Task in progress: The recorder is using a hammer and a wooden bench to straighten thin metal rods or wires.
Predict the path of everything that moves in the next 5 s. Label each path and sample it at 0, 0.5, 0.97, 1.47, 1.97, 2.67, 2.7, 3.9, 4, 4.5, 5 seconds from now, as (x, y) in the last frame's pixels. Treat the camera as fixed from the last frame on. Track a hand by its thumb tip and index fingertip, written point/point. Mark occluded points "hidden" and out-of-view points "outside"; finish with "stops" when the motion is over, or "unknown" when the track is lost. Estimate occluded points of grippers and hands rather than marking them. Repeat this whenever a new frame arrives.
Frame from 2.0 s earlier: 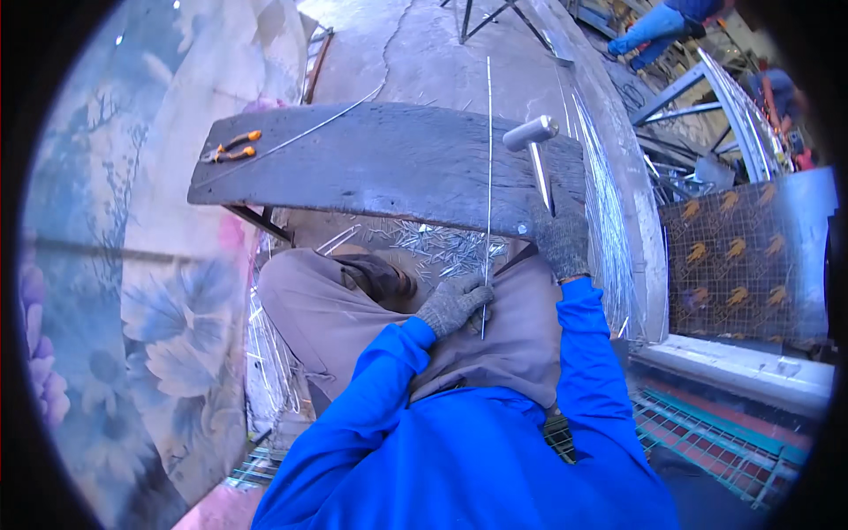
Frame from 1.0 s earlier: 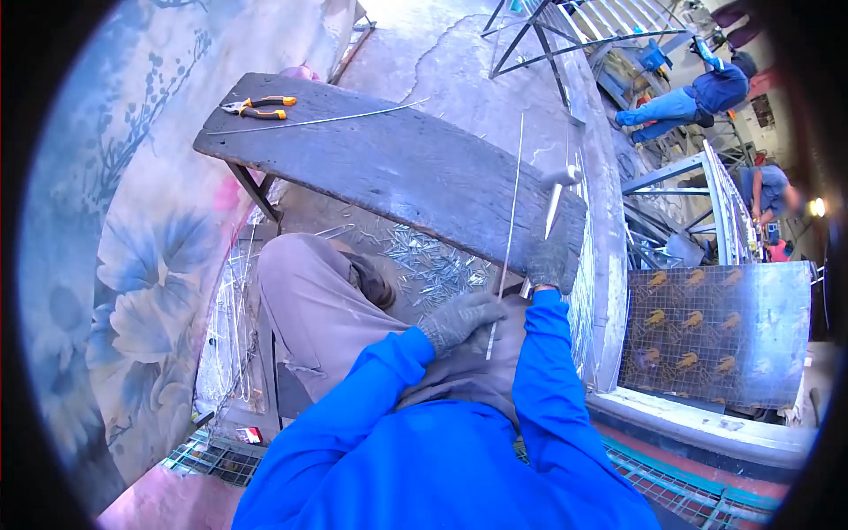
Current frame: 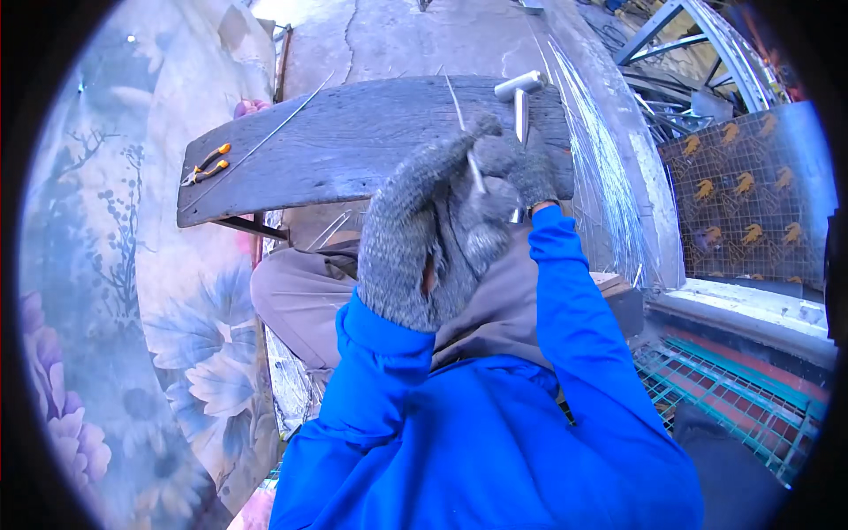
steel hammer: (521, 129) (530, 126) (533, 130) (531, 130) (528, 132) (530, 132) (531, 132) (501, 136) (495, 140) (484, 151) (477, 135)
thin straight metal rod: (464, 130) (498, 149) (510, 155) (521, 158) (509, 163) (501, 167) (503, 167) (454, 149) stops
left hand: (432, 147)/(482, 130) (500, 179)/(562, 162) (564, 211)/(619, 197) (590, 212)/(631, 213) (555, 218)/(596, 227) (539, 233)/(576, 251) (541, 236)/(578, 246) (486, 268)/(479, 273) (488, 266)/(479, 271) (489, 270)/(478, 275) (490, 273)/(480, 277)
right hand: (504, 138)/(520, 135) (513, 138)/(527, 136) (499, 138)/(508, 137) (513, 139)/(516, 141) (516, 137)/(519, 142) (517, 137)/(519, 143) (518, 138)/(519, 143) (501, 180)/(516, 146) (500, 188)/(515, 149) (490, 193)/(499, 158) (488, 179)/(488, 140)

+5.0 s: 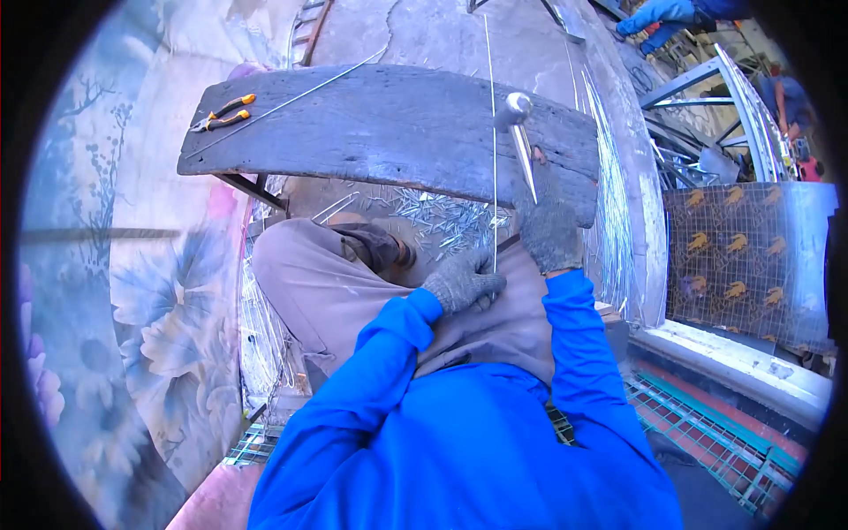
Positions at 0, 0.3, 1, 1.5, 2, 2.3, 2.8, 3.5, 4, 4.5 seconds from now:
steel hammer: (522, 148) (523, 140) (568, 163) (566, 171) (567, 165) (570, 168) (544, 164) (540, 161) (570, 180) (566, 182)
thin straight metal rod: (494, 152) (495, 152) (522, 170) (549, 134) (549, 151) (513, 168) (495, 146) (491, 140) (544, 154) (529, 144)
left hand: (503, 283)/(492, 284) (503, 282)/(491, 284) (542, 258)/(538, 267) (526, 157)/(565, 167) (535, 205)/(570, 203) (512, 245)/(525, 245) (490, 257)/(492, 263) (488, 258)/(490, 266) (526, 186)/(564, 181) (497, 175)/(542, 166)
right hand: (522, 193)/(531, 156) (520, 181)/(534, 148) (552, 170)/(564, 162) (560, 168)/(558, 172) (558, 168)/(552, 174) (562, 168)/(556, 178) (534, 192)/(560, 168) (532, 201)/(556, 166) (553, 185)/(559, 188) (555, 184)/(556, 187)

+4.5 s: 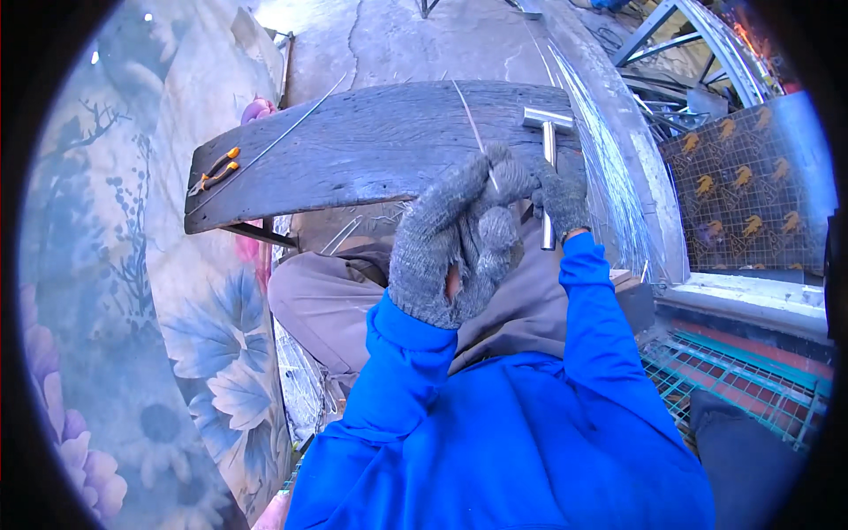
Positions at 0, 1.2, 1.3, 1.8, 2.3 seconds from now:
steel hammer: (550, 159) (507, 157) (518, 145) (492, 144) (535, 149)
left hand: (455, 170)/(494, 149) (483, 252)/(488, 260) (481, 253)/(487, 259) (482, 254)/(488, 260) (485, 185)/(523, 177)
right hand: (539, 164)/(541, 166) (512, 202)/(529, 169) (518, 195)/(539, 160) (502, 181)/(511, 162) (524, 169)/(534, 161)

